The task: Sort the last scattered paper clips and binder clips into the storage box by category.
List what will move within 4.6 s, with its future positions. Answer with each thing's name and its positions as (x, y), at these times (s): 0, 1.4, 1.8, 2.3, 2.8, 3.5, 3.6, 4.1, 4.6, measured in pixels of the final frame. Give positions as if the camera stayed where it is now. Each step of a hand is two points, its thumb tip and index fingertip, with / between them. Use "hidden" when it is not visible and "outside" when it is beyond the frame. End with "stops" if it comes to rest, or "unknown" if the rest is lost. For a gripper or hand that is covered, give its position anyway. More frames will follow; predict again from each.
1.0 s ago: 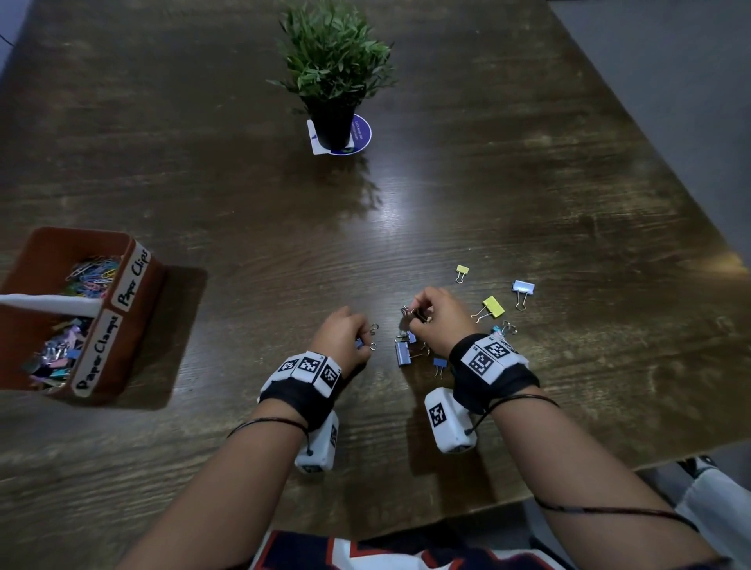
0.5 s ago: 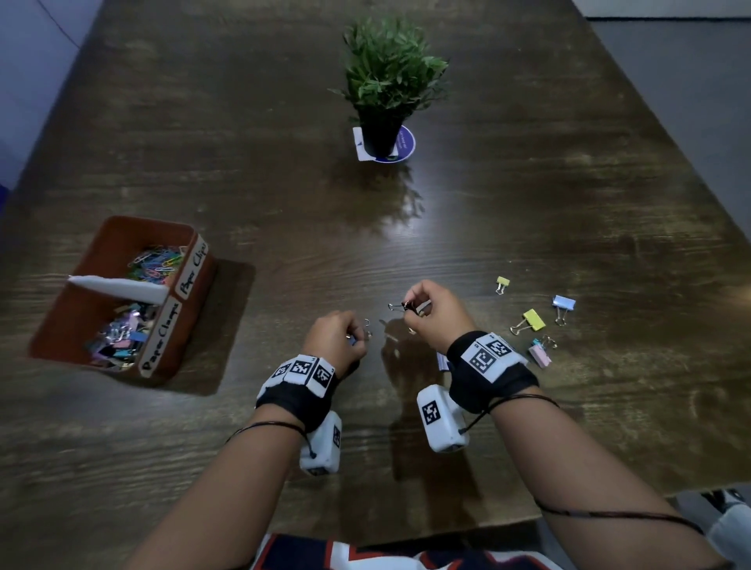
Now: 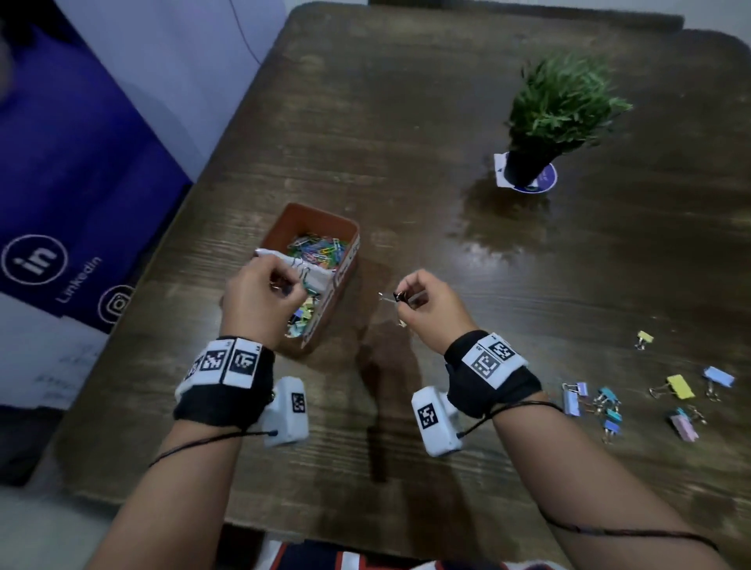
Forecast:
bunch of pale blue binder clips: (573, 400) (574, 399) (571, 397) (541, 390) (504, 372) (482, 370) (479, 369) (282, 294) hidden
teal binder clip: (614, 415) (653, 417) (659, 410) (639, 390) (615, 376) (600, 372) (592, 365) (438, 315) (264, 298)
teal binder clip: (607, 395) (613, 393) (584, 378) (554, 362) stops
left hand: (298, 288)/(295, 286) (580, 422)/(585, 366) (577, 405)/(577, 388) (536, 393)/(543, 387) (503, 374)/(503, 364) (476, 371)/(479, 362) (474, 370)/(477, 361) (296, 293)/(293, 277) (258, 304)/(241, 272)
right hand: (400, 305)/(399, 299) (590, 418)/(602, 381) (601, 410)/(598, 401) (600, 394)/(596, 391) (582, 379)/(589, 367) (561, 377)/(574, 372) (557, 369)/(564, 364) (424, 321)/(429, 315) (290, 296)/(286, 288)

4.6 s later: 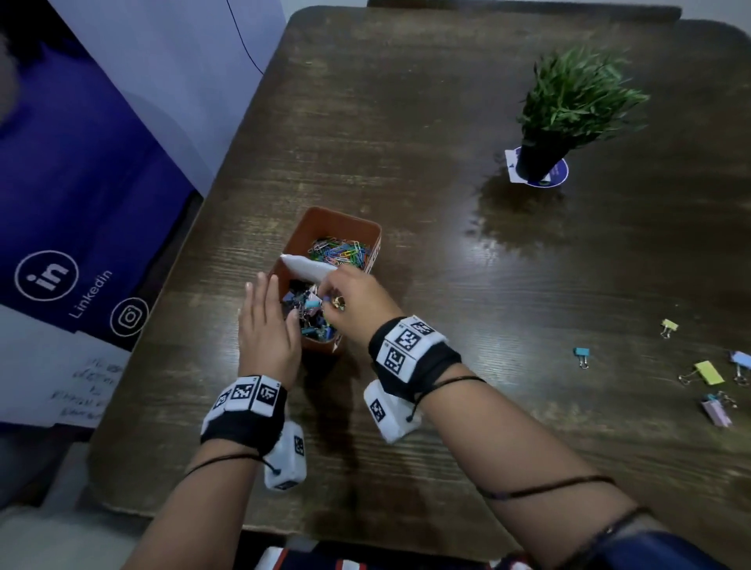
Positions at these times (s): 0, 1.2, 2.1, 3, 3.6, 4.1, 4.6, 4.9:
large yellow binder clip: (709, 373) (709, 373) (703, 374) (665, 324) (620, 346) (445, 311) hidden hidden
light blue binder clip: (742, 360) (742, 360) (742, 360) (738, 366) (678, 382) (508, 338) (410, 335) (323, 265)
left hand: (289, 309)/(270, 278) (597, 353)/(590, 345) (712, 388)/(704, 367) (679, 333)/(664, 318) (632, 356)/(628, 348) (467, 318)/(465, 309) (298, 293)/(292, 275) (277, 298)/(260, 269)
right hand: (324, 300)/(319, 292) (725, 405)/(729, 396) outside (724, 364)/(737, 363) (663, 389)/(670, 378) (496, 346)/(503, 337) (396, 340)/(405, 335) (312, 275)/(316, 258)

